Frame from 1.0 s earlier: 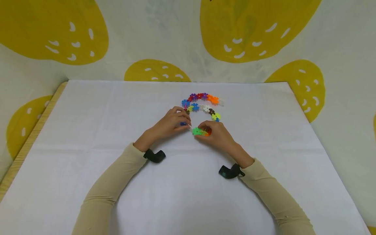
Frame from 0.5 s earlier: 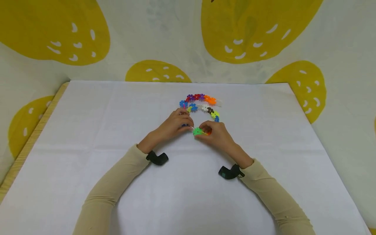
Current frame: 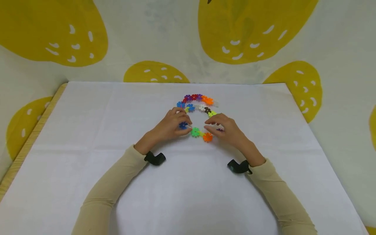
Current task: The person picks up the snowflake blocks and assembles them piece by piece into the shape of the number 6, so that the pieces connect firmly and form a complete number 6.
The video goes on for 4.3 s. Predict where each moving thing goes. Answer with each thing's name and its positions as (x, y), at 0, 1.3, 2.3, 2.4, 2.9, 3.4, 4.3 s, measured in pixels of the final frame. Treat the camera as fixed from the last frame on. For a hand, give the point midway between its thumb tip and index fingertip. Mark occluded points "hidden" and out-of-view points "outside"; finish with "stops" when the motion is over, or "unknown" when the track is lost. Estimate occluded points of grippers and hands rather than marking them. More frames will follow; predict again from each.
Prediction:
left hand: (194, 128) (219, 133) (214, 129) (214, 130) (214, 130) (198, 117) (192, 128)
right hand: (210, 127) (220, 122) (220, 122) (220, 122) (220, 124) (227, 109) (223, 100)

